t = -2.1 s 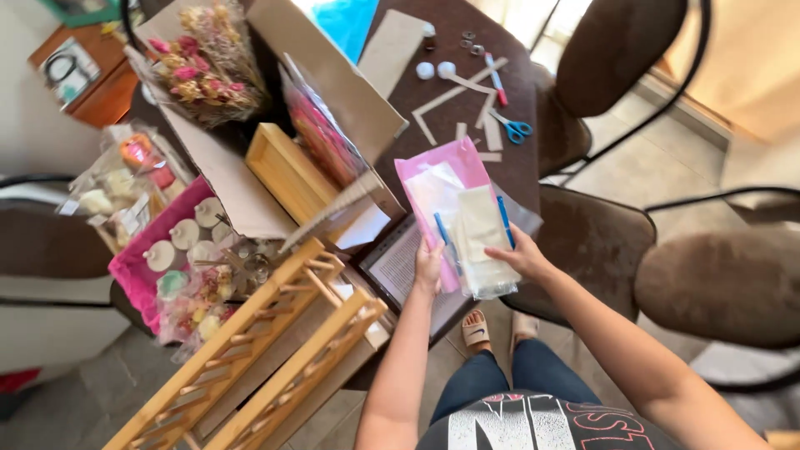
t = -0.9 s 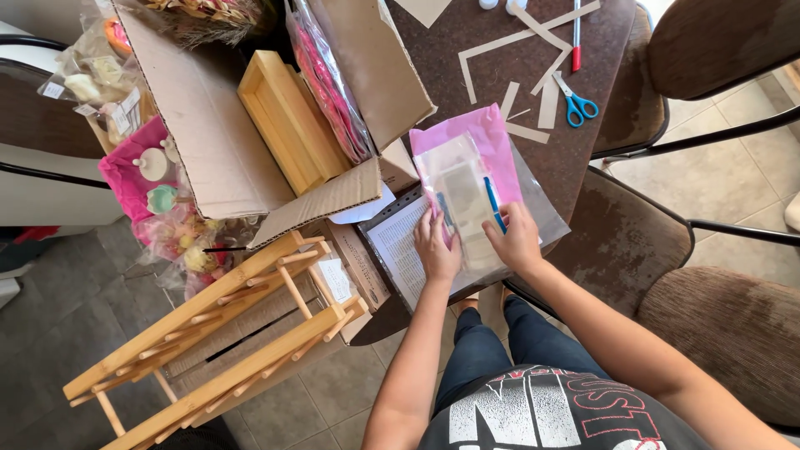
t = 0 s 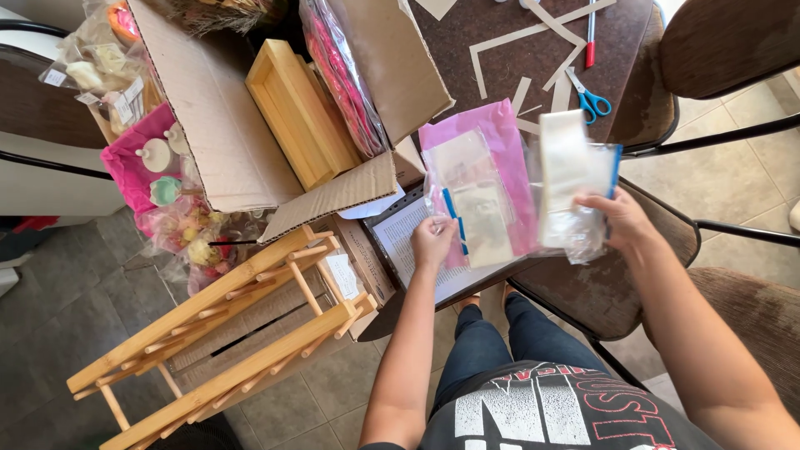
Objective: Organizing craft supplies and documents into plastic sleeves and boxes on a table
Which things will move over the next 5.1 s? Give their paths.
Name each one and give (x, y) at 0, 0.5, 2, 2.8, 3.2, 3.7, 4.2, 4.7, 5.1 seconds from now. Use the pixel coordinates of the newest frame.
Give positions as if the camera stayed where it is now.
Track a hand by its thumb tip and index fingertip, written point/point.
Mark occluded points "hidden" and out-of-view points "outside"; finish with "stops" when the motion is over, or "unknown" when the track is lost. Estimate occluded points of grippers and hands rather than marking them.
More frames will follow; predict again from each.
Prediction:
clear zip bag of cellophane with blue strip: (575, 188) (562, 202) (493, 202) (473, 199) (495, 210) (504, 228) (526, 233) (534, 313) (524, 332)
small clear zip bags with blue strips: (478, 221) (484, 216) (462, 177) (460, 189) (482, 201) (493, 219) (517, 223) (528, 304) (519, 322)
left hand: (458, 224)/(449, 222) (448, 216)/(445, 217) (486, 213)/(475, 207) (468, 208)/(454, 203) (495, 218)/(478, 194) (499, 227)/(484, 209) (520, 240)/(508, 238) (473, 261)/(473, 231) (468, 260)/(469, 253)
right hand: (571, 201)/(580, 191) (564, 217)/(569, 206) (491, 210)/(510, 188) (474, 208)/(489, 184) (497, 223)/(507, 194) (504, 235)/(507, 200) (549, 257)/(546, 239) (555, 347)/(559, 336) (548, 367)/(552, 355)

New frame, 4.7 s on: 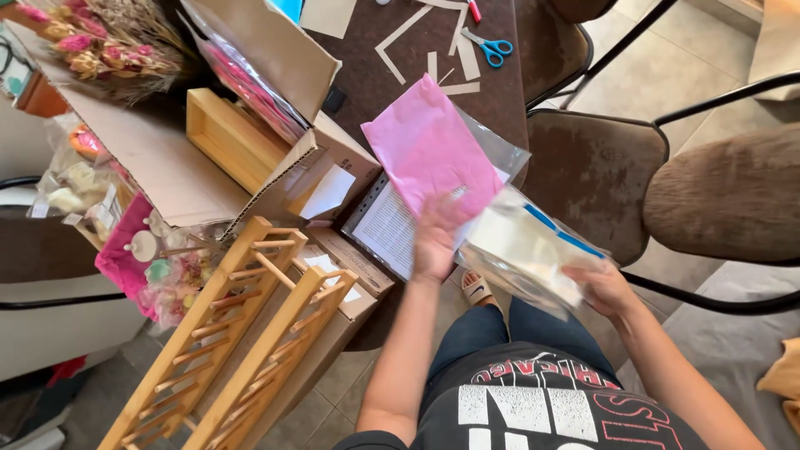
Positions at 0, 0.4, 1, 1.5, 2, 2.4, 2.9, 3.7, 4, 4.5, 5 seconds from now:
pink plastic bag: (431, 153) (430, 150) (438, 151) (449, 145) (451, 162) (480, 171) (497, 194) (470, 217) (471, 216) (515, 201) (516, 202)
clear zip bag of cellophane with blue strip: (531, 250) (533, 273) (515, 282) (517, 246) (530, 233) (556, 228) hidden hidden hidden hidden hidden
small clear zip bags with blue strips: (522, 244) (524, 267) (506, 275) (509, 239) (524, 230) hidden hidden hidden hidden hidden hidden
clear plastic sleeve with printed sheet: (400, 222) (400, 222) (400, 222) (400, 222) (400, 222) (400, 222) (400, 222) (400, 222) (400, 222) (400, 222) (431, 185)
left hand: (441, 210)/(432, 186) (450, 225)/(449, 219) (449, 213)/(453, 205) (451, 215)/(460, 194) (480, 236)/(513, 206) (513, 257)/(546, 237) (541, 295)/(571, 262) (551, 264)/(556, 218) (533, 253)/(552, 231) (474, 223)/(464, 202) (447, 202)/(442, 190)
right hand: (564, 273)/(563, 261) (569, 297)/(568, 284) (552, 293)/(549, 282) (544, 263)/(544, 249) (535, 246)/(543, 230) (523, 231)/(533, 214) (510, 204)/(513, 190) (526, 195)/(519, 223) (498, 223)/(528, 220) (525, 182)/(538, 188) (535, 195)/(548, 186)

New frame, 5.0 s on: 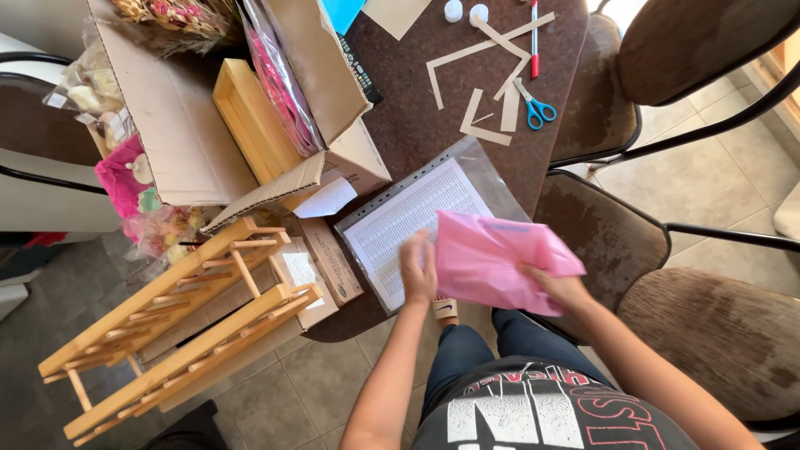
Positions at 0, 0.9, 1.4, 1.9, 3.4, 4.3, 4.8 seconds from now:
pink plastic bag: (502, 262) (721, 244) (691, 293) (676, 300) (521, 342) (515, 307) (490, 271)
clear plastic sleeve with printed sheet: (428, 222) (522, 244) (473, 195) (507, 190) (455, 257) (444, 245) (455, 253)
left hand: (436, 244)/(436, 231) (475, 208)/(483, 216) (542, 194)/(541, 188) (551, 241)/(551, 237) (465, 296)/(475, 291) (476, 304)/(498, 293) (492, 320)/(509, 305)
right hand: (519, 270)/(536, 262) (749, 273)/(748, 265) (708, 320)/(711, 311) (693, 320)/(701, 309) (532, 368)/(527, 359) (522, 324)/(521, 324) (504, 285)/(496, 287)

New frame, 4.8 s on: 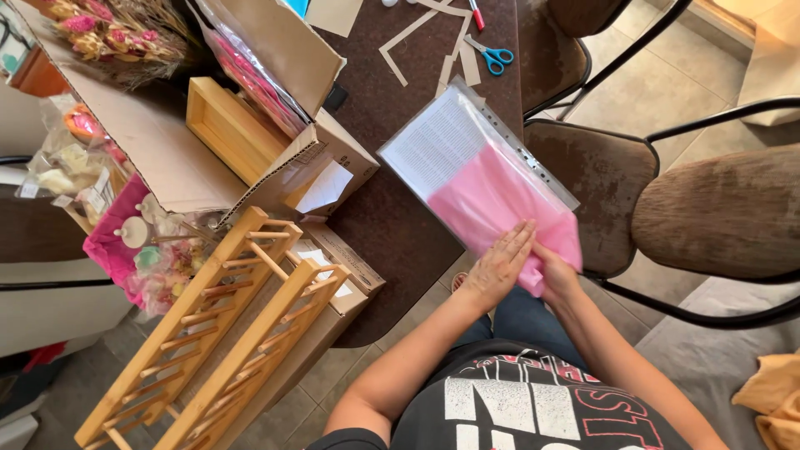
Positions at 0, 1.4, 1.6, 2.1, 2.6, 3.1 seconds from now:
pink plastic bag: (506, 215) (447, 228) (445, 230) (447, 224) (438, 204) (422, 190)
clear plastic sleeve with printed sheet: (475, 175) (451, 221) (450, 222) (456, 214) (447, 194) (432, 175)
red and white pen: (476, 13) (476, 13) (476, 13) (476, 13) (481, 1) (450, 178)
beige cardboard strips: (440, 50) (440, 50) (446, 57) (419, 32) (416, 21) (416, 21)
left hand: (525, 257)/(537, 234) (410, 255)/(392, 252) (408, 254)/(390, 253) (410, 247)/(399, 250) (402, 229)/(371, 227) (459, 192)/(413, 170)
right hand: (524, 222)/(517, 230) (531, 114)/(521, 108) (477, 121)/(471, 84) (402, 55)/(415, 13) (471, 6)/(486, 9) (443, 169)/(447, 163)

